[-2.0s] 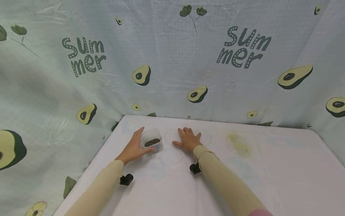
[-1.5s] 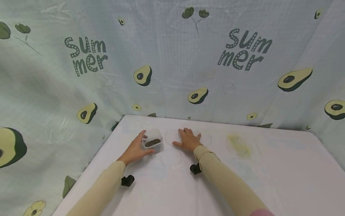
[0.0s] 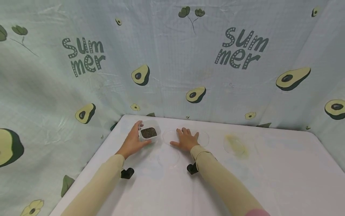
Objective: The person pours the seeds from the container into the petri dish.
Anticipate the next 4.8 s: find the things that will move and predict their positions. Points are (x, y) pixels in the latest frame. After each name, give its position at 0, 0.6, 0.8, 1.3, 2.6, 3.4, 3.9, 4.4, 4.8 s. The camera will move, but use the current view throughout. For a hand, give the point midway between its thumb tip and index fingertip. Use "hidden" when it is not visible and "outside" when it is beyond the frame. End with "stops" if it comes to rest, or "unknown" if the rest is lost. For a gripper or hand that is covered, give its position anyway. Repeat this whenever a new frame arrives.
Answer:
small clear plastic seed container: (149, 131) (153, 130) (154, 129) (155, 129) (160, 128) (162, 127) (164, 128) (166, 127) (167, 128)
left hand: (144, 131) (148, 129) (149, 129) (150, 128) (155, 126) (159, 126) (161, 126) (164, 127) (165, 127)

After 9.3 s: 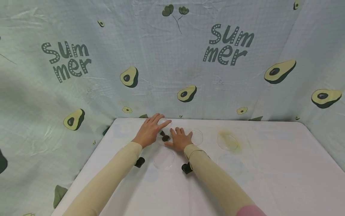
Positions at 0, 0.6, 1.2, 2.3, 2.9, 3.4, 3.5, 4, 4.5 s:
small clear plastic seed container: (163, 127) (162, 128) (160, 128) (151, 130) (146, 134) stops
left hand: (161, 126) (160, 126) (156, 126) (147, 128) (142, 131) (140, 133) (140, 134) (145, 129) (145, 128)

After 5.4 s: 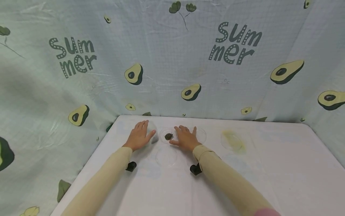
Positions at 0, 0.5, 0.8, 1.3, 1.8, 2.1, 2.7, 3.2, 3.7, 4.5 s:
clear round petri dish lid: (167, 157) (167, 157) (167, 157) (167, 157) (167, 157) (167, 158) (167, 157) (168, 155) (169, 149) (168, 143)
right hand: (170, 134) (168, 139) (166, 147) (166, 154) (165, 158) (165, 158) (165, 158) (166, 155) (166, 151) (165, 146)

